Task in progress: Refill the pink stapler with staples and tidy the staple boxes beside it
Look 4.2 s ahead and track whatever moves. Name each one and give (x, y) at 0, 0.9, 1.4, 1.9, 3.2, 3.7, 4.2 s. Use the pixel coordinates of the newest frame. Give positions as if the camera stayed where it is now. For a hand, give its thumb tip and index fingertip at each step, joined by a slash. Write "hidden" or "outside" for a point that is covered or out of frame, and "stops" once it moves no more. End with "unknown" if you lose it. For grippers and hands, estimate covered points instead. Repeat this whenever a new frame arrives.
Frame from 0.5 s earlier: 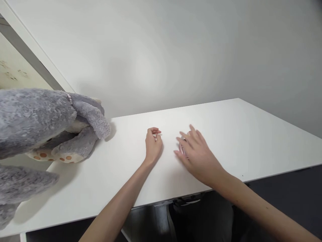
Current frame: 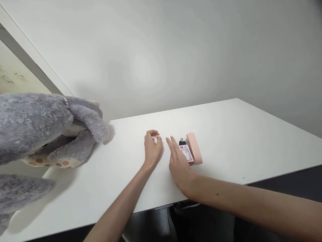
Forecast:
pink stapler: (194, 148) (211, 141) (233, 130) (237, 130) stops
red and white staple box: (187, 154) (204, 145) hidden hidden (231, 137) stops
black binder clip: (182, 142) (194, 138) (218, 128) stops
right hand: (153, 177)/(151, 165) (187, 156)/(176, 145) (217, 141)/(209, 137) (220, 142)/(209, 139) (201, 152)/(197, 140) (216, 152)/(211, 140) (217, 152)/(211, 141)

